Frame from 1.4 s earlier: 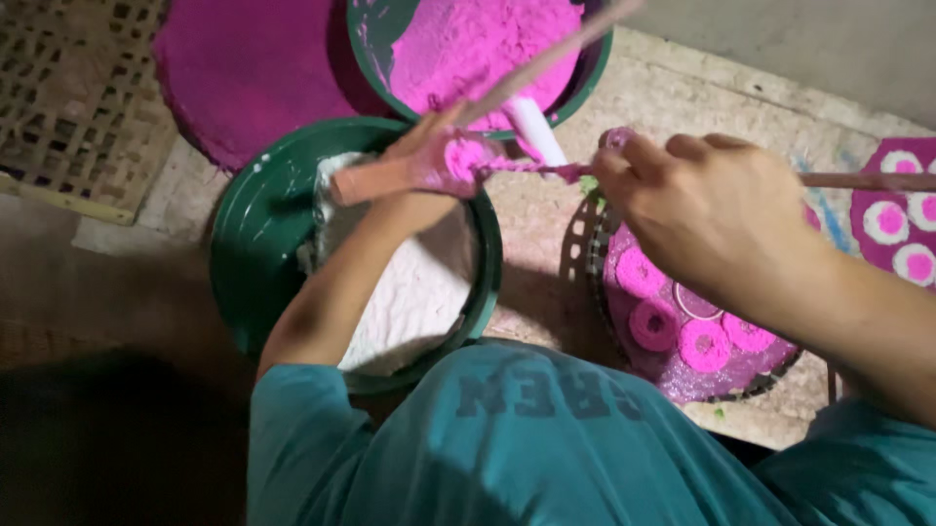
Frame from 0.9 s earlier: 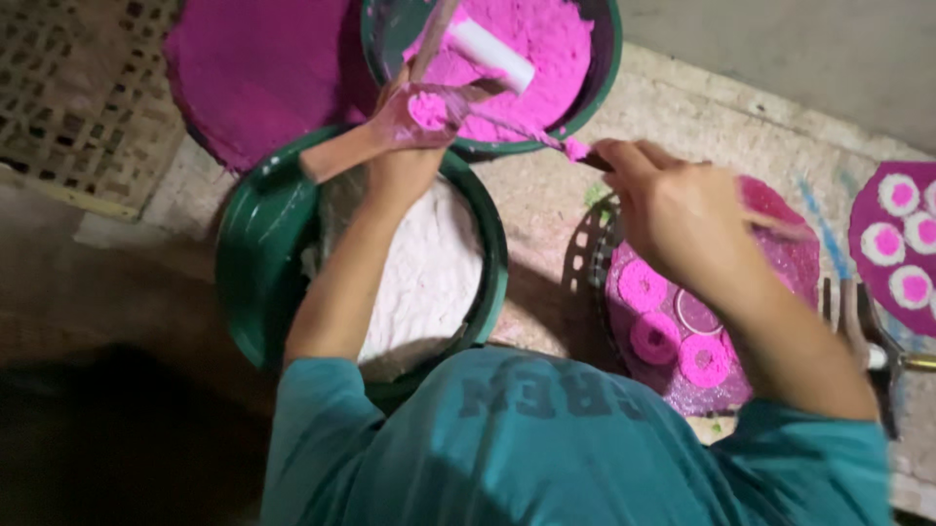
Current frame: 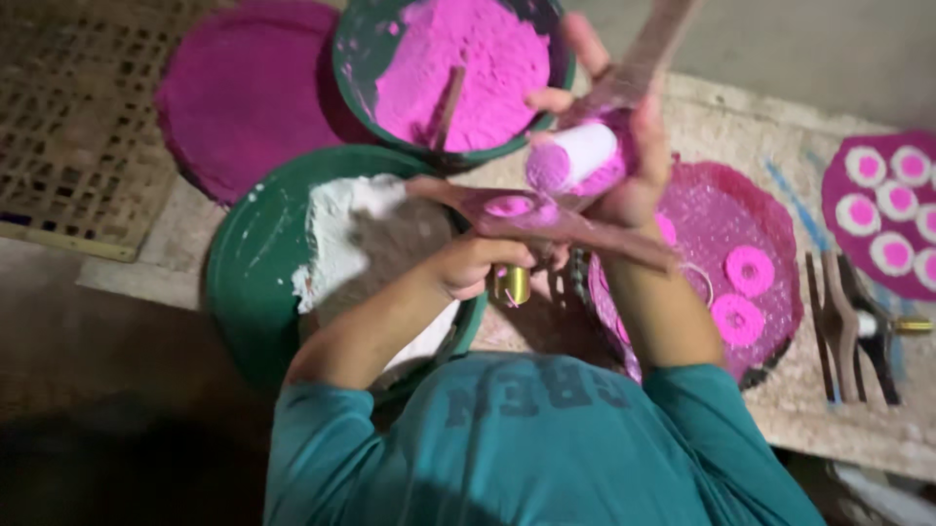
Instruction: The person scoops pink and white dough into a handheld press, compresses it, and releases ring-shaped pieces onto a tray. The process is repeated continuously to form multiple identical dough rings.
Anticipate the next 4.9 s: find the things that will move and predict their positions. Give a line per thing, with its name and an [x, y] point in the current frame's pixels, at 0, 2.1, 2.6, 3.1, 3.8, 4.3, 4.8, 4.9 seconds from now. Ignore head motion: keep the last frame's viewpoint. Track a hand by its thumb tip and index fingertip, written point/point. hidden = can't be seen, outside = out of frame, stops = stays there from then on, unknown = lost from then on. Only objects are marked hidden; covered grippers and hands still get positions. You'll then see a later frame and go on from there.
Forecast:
light wooden dough press with brass barrel: [535, 205] [708, 290] [708, 272] [723, 284] [921, 340] outside outside [935, 366]
thin white guide ring: [690, 286] [690, 286] [690, 286] [690, 286] [708, 294] [683, 248] [669, 222] [661, 229]
left hand: [513, 260]/[539, 243] [600, 221]/[626, 230] unknown
right hand: [653, 118]/[640, 35] [766, 310]/[769, 350] [757, 298]/[754, 305] [775, 310]/[785, 353] outside/[892, 360] outside/[907, 399] outside/[898, 402] outside/[878, 392]

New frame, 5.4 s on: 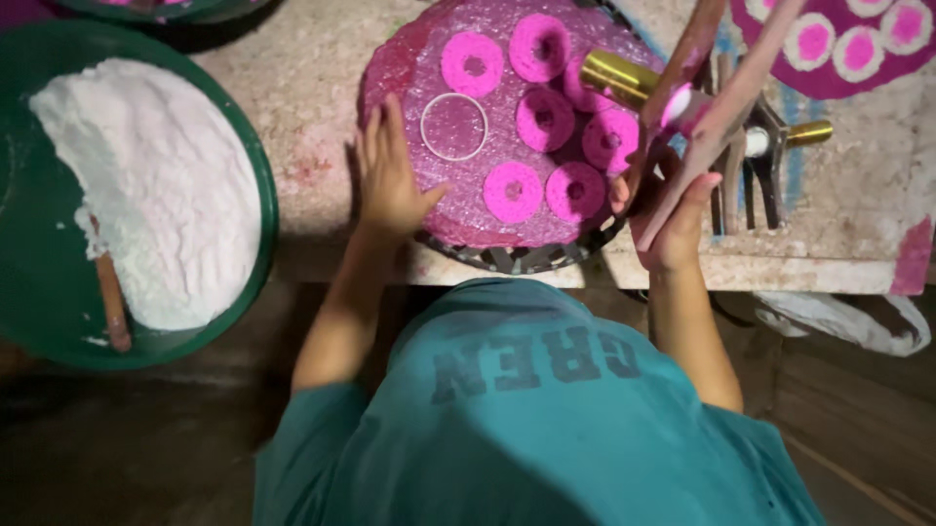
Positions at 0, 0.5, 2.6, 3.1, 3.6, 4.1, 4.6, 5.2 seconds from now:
light wooden dough press with brass barrel: [684, 110] [709, 141] [526, 47] [652, 57] [730, 118] [696, 129] [647, 96] [676, 111]
thin white guide ring: [455, 126] [486, 130] [478, 123] [483, 127] [443, 163] [397, 178] [453, 186] [462, 174]
left hand: [450, 185]/[388, 100] [486, 174]/[448, 81] [405, 7]/outside [512, 154]/[459, 78] [462, 189]/[420, 111] [420, 213]/[360, 137] [464, 219]/[436, 137] [459, 221]/[424, 127]
right hand: [727, 179]/[642, 154] [737, 214]/[667, 178] [572, 72]/[604, 72] [688, 118]/[641, 135] [753, 183]/[699, 178] [720, 196]/[673, 177] [675, 166]/[627, 161] [686, 204]/[645, 186]

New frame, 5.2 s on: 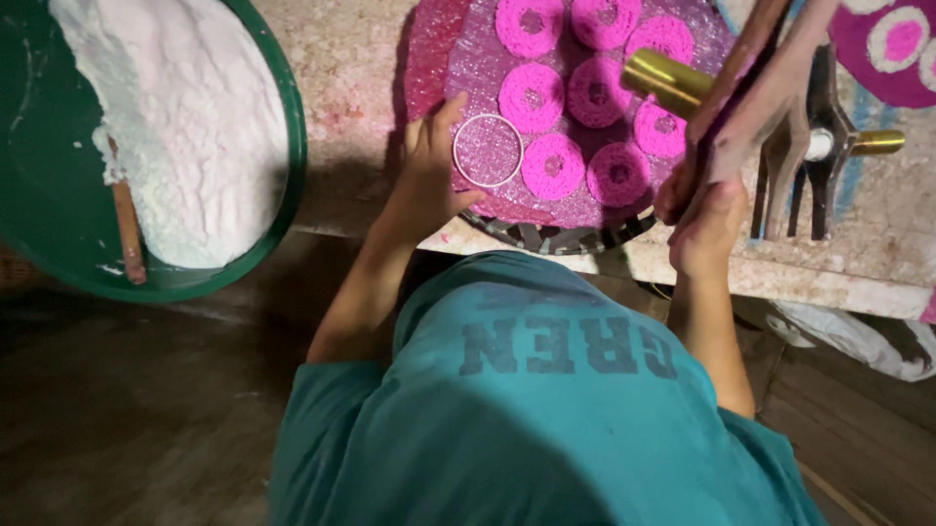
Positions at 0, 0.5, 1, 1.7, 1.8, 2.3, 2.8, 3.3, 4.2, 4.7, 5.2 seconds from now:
light wooden dough press with brass barrel: [731, 99] [462, 330] [189, 243] outside outside outside outside outside outside outside outside
thin white guide ring: [487, 150] [476, 110] stops
left hand: [487, 198]/[463, 94] [473, 306]/[493, 256] [158, 274]/[173, 221] outside outside outside outside outside outside outside outside
right hand: [731, 198]/[685, 176] [536, 303]/[526, 234] [363, 249]/[390, 193] outside outside outside outside outside outside outside outside

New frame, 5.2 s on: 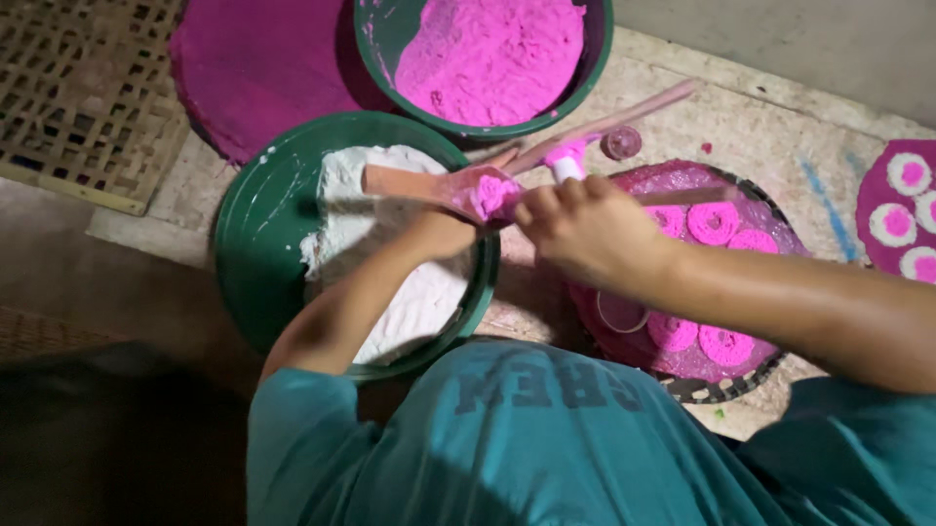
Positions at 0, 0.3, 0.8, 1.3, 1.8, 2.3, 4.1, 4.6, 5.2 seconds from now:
light wooden dough press with brass barrel: [494, 190] [476, 176] [447, 131] [461, 102] [477, 95] [597, 235] [670, 285] [644, 277] [677, 269]
wooden spatula coated in pink dough: [622, 200] [678, 184] [565, 143] [542, 144] [531, 116] [508, 58] hidden hidden hidden
left hand: [502, 199]/[508, 161] [484, 189]/[488, 140] [462, 136]/[446, 93] [474, 104]/[463, 45] [491, 137]/[497, 129] [593, 278]/[601, 229] [560, 225]/[588, 225] unknown
right hand: [555, 219]/[537, 189] [586, 197]/[577, 170] [586, 179]/[569, 132] [549, 167]/[544, 129] [609, 22]/outside [714, 271]/[753, 215] [727, 307]/[730, 348] [695, 304]/[693, 327] [731, 298]/[715, 309]

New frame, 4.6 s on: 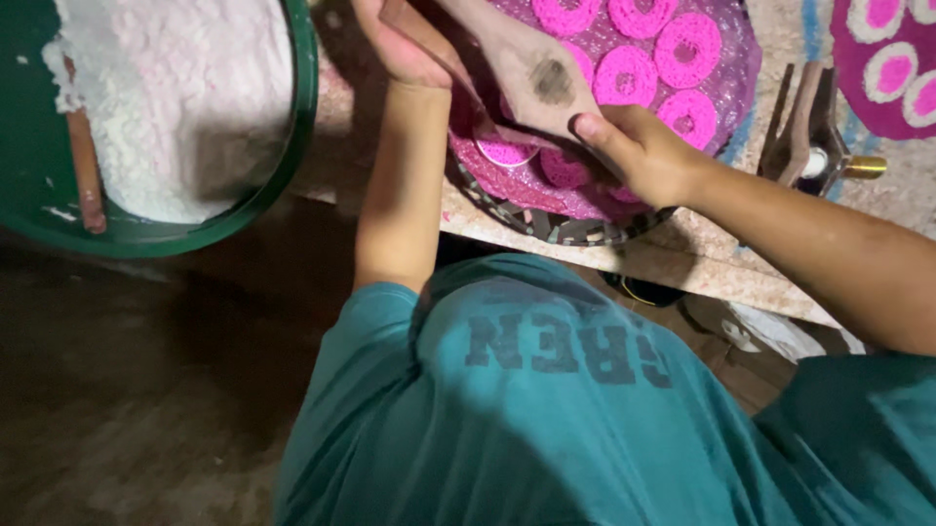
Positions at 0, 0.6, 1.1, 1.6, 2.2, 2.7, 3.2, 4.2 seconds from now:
light wooden dough press with brass barrel: [524, 85] [573, 69] [648, 56] [705, 94] hidden hidden hidden hidden
dark wooden dough press with brass barrel: [810, 158] [810, 158] [810, 158] [810, 158] [810, 158] [810, 158] [810, 158] [832, 110]
thin white guide ring: [506, 136] [506, 136] [497, 139] [492, 140] [387, 170] [358, 173] [376, 166] [376, 166]
right hand: [581, 121]/[584, 151] [630, 109]/[616, 124] [689, 127]/[635, 122] [731, 194]/[661, 137] outside unknown

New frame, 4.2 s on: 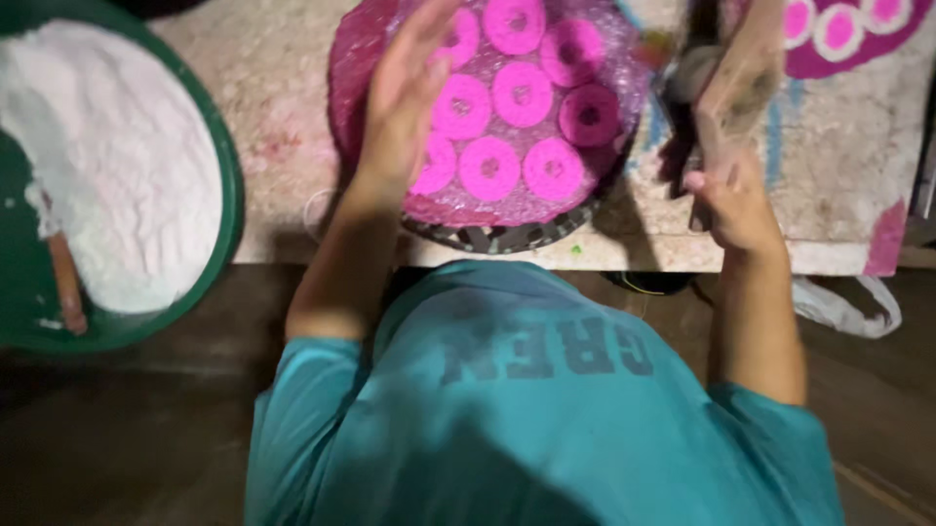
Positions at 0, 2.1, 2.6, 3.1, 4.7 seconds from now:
dark wooden dough press with brass barrel: [717, 85] [508, 45] [485, 19] [512, 77] [602, 127]
right hand: [690, 177]/[689, 123] [560, 66]/[554, 111] [534, 37]/[549, 78] [584, 98]/[585, 142] [641, 144]/[650, 177]

